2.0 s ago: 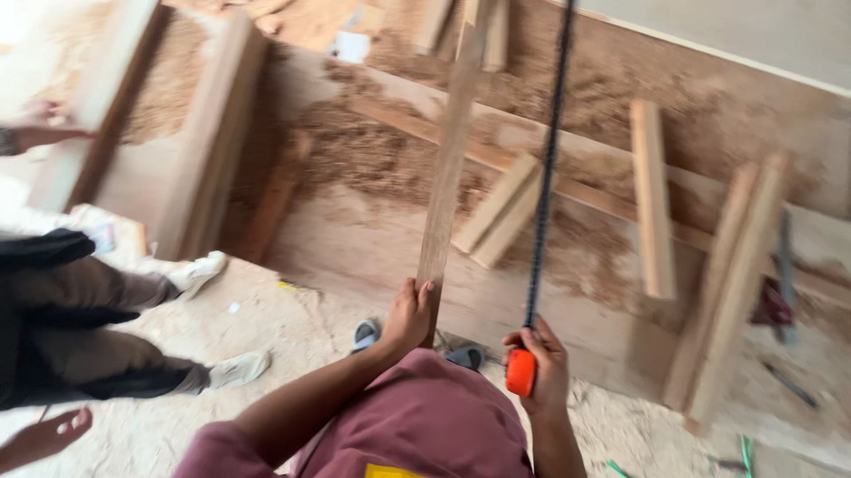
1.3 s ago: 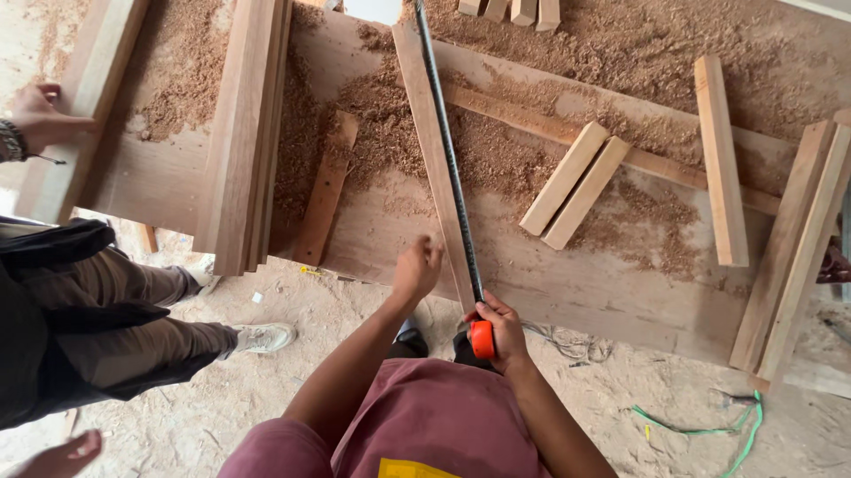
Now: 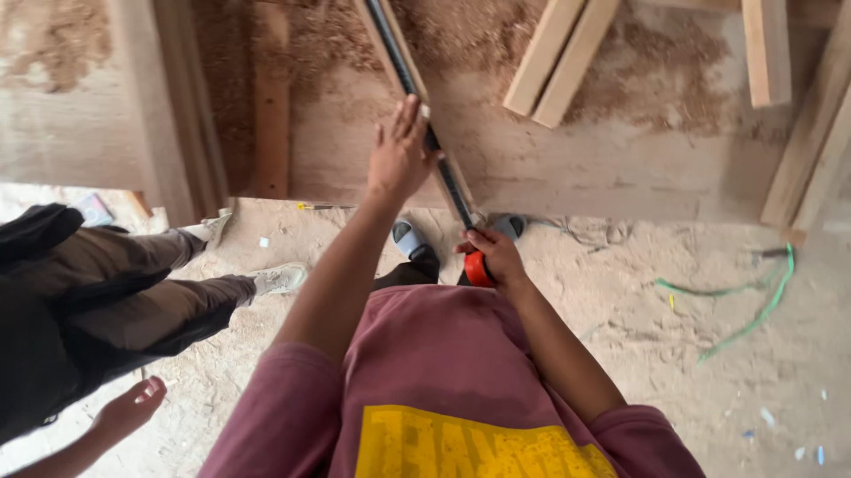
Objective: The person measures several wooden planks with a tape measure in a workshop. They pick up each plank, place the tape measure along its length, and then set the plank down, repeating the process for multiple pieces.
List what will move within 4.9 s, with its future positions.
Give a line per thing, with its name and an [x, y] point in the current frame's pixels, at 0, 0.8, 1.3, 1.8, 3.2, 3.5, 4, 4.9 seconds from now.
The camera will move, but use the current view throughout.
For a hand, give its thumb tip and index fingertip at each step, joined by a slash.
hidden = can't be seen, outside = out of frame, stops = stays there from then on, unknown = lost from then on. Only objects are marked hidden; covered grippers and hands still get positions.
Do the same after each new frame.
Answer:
orange tape measure with black blade: [476, 268] [474, 268] [506, 263] [545, 211] [426, 234] [458, 235] [668, 252] [777, 305]
long light-brown wooden plank: [410, 86] [407, 79] [388, 43] [356, 66] outside outside hidden hidden
long reddish-brown wooden plank: [811, 119] [811, 119] [811, 119] [811, 119] [811, 119] [811, 119] [811, 119] outside
left hand: [442, 156]/[425, 104] [448, 186]/[418, 110] [461, 151]/[410, 133] [379, 139]/[371, 126] [16, 154]/outside [2, 135]/outside [600, 144]/[598, 127] [800, 122]/[754, 101]
right hand: [467, 230]/[459, 231] [467, 233]/[461, 219] [498, 227]/[490, 213] [537, 179]/[529, 158] [429, 191]/[431, 171] [464, 194]/[459, 179] [698, 226]/[696, 211] [807, 277]/[793, 260]

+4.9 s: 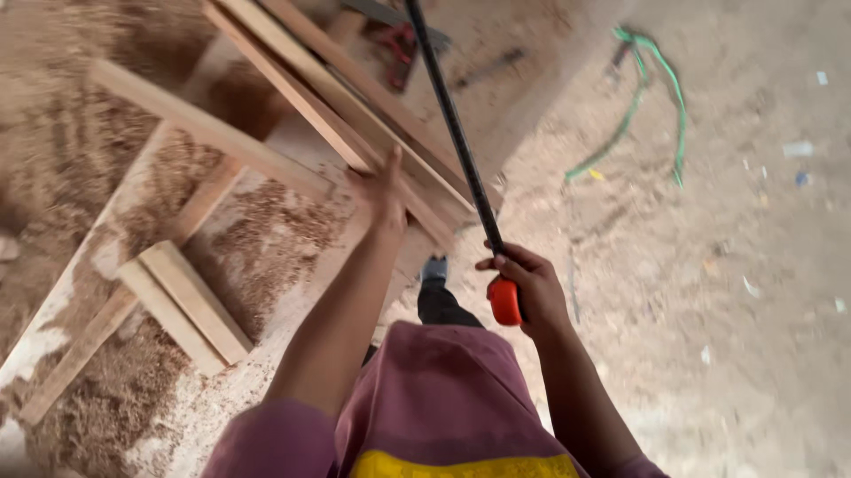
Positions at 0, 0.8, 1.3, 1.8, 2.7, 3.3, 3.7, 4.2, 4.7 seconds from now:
orange tape measure with black blade: [504, 300] [319, 420] [333, 444] [353, 453] [352, 449] [354, 449] [353, 449] [351, 450] [374, 410]
long reddish-brown wooden plank: [332, 130] [119, 444] outside outside [141, 469] [153, 464] [151, 464] [144, 467] [93, 465]
left hand: [390, 139]/[357, 150] [208, 395]/[210, 382] [193, 422]/[157, 427] [219, 423]/[185, 414] [248, 418]/[194, 412] [273, 417]/[202, 414] [273, 416]/[201, 413] [273, 417]/[203, 412] [239, 395]/[206, 413]
right hand: [498, 259]/[487, 244] [281, 399]/[276, 397] [301, 427]/[299, 427] [327, 429]/[325, 428] [319, 433]/[314, 419] [321, 433]/[321, 427] [321, 433]/[320, 431] [320, 434]/[318, 430] [346, 391]/[341, 371]

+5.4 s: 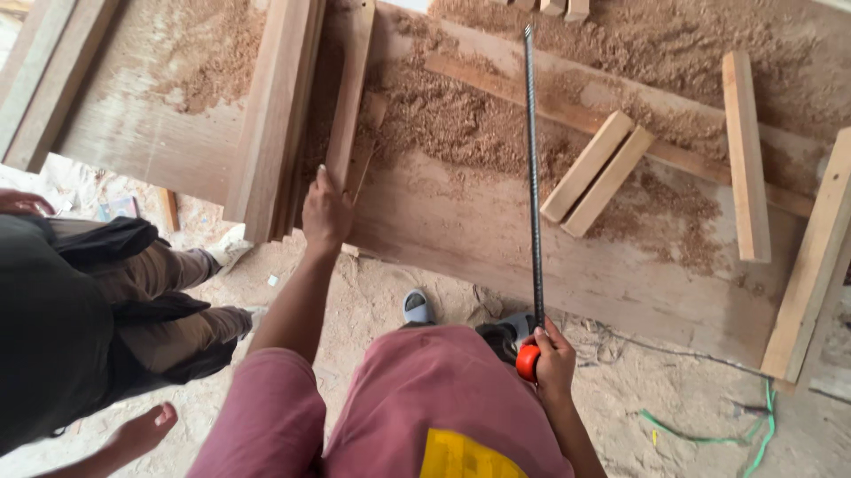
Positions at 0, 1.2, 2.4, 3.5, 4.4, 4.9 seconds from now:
orange tape measure with black blade: [529, 361] [527, 331] [528, 321] [745, 427] [710, 342] [529, 313]
long reddish-brown wooden plank: [348, 106] [330, 122] stops
long pale yellow wooden plank: [811, 252] [811, 252] [811, 252] [811, 252] [672, 154] [446, 135]
long pinkish-tan wooden plank: [277, 113] [277, 172] [287, 102] hidden [273, 102] [273, 102]
left hand: [346, 191]/[317, 163] [266, 249]/[271, 234] [222, 193]/[237, 198] [782, 335]/[741, 304] [654, 244]/[622, 219] [478, 190]/[463, 194]
right hand: [537, 327]/[539, 311] [527, 290]/[525, 275] [529, 284]/[529, 273] [778, 416]/[787, 400] [725, 304]/[720, 278] [525, 277]/[515, 260]

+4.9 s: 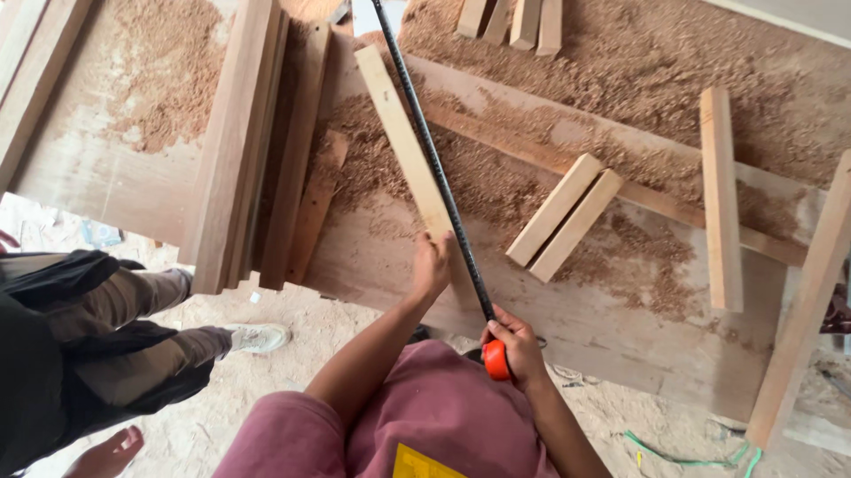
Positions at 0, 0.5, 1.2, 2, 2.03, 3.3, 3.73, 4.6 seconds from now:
orange tape measure with black blade: [496, 358] [487, 365] [490, 381] [492, 383] [493, 383] [545, 382] [542, 372] [620, 443]
long pale yellow wooden plank: [416, 175] [424, 178] [431, 195] [429, 195] [430, 195] [413, 166] [292, 113] [284, 156]
left hand: [448, 232]/[435, 232] [429, 240]/[421, 207] [456, 267]/[439, 206] [455, 274]/[439, 203] [456, 274]/[439, 203] [469, 249]/[421, 221] [304, 221]/[290, 193] [544, 312]/[527, 303]
right hand: [492, 322]/[485, 303] [481, 331]/[474, 312] [485, 342]/[477, 342] [485, 345]/[479, 340] [485, 345]/[479, 340] [560, 356]/[567, 339] [558, 346]/[565, 332] [651, 428]/[658, 415]

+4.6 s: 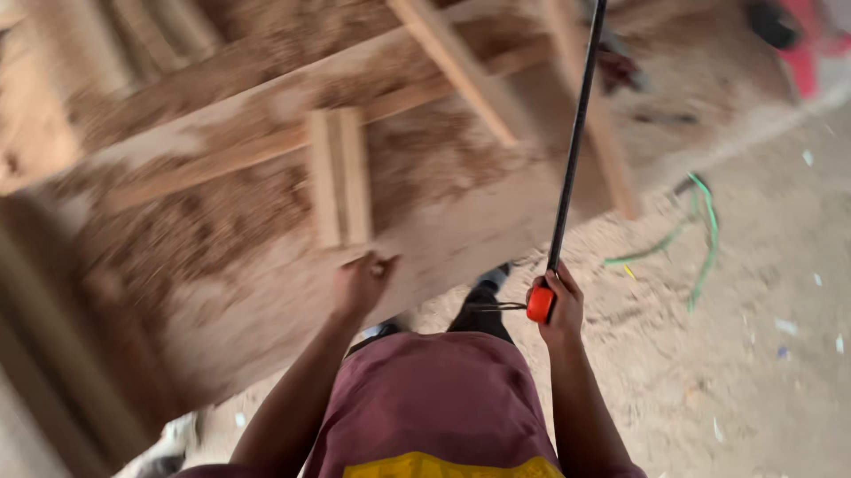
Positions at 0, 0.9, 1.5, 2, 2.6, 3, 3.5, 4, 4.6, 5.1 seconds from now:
orange tape measure with black blade: [540, 304] [640, 237] [456, 264] [420, 306] [444, 309] [424, 314] [415, 313] [424, 312] [437, 327] [443, 332]
long tan wooden plank: [592, 106] [537, 85] [268, 209] [250, 219] [265, 216] [266, 223] [260, 220] [271, 222] [299, 236] [310, 243]
left hand: [397, 261]/[382, 265] [577, 140]/[565, 148] [351, 233]/[347, 238] [321, 266]/[298, 262] [342, 253]/[305, 256] [348, 248]/[319, 231] [340, 249]/[295, 228] [348, 256]/[310, 231] [353, 258]/[307, 228] [374, 274]/[309, 235]
right hand: [550, 274]/[552, 257] [644, 203]/[635, 186] [430, 240]/[413, 226] [391, 283]/[378, 270] [420, 282]/[405, 268] [393, 292]/[379, 279] [385, 292]/[371, 278] [396, 290]/[382, 280] [407, 300]/[402, 308] [415, 306]/[408, 305]

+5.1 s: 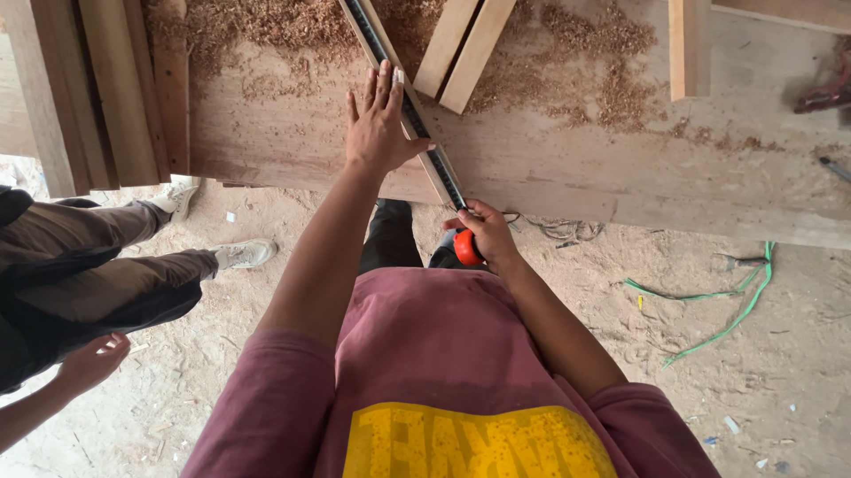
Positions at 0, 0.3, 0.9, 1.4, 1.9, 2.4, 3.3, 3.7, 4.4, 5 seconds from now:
orange tape measure with black blade: [467, 247] [469, 247] [471, 249] [465, 243] [463, 238] [457, 234] stops
long tan wooden plank: [394, 77] [393, 79] [395, 82] [391, 77] [387, 65] [380, 60] [380, 55] [378, 48] [381, 59] [386, 66]
left hand: [435, 152]/[396, 69] [435, 158]/[396, 65] [434, 149]/[385, 61] [435, 148]/[389, 57] [434, 146]/[385, 57] [435, 165]/[388, 64] [439, 170]/[390, 63] stops

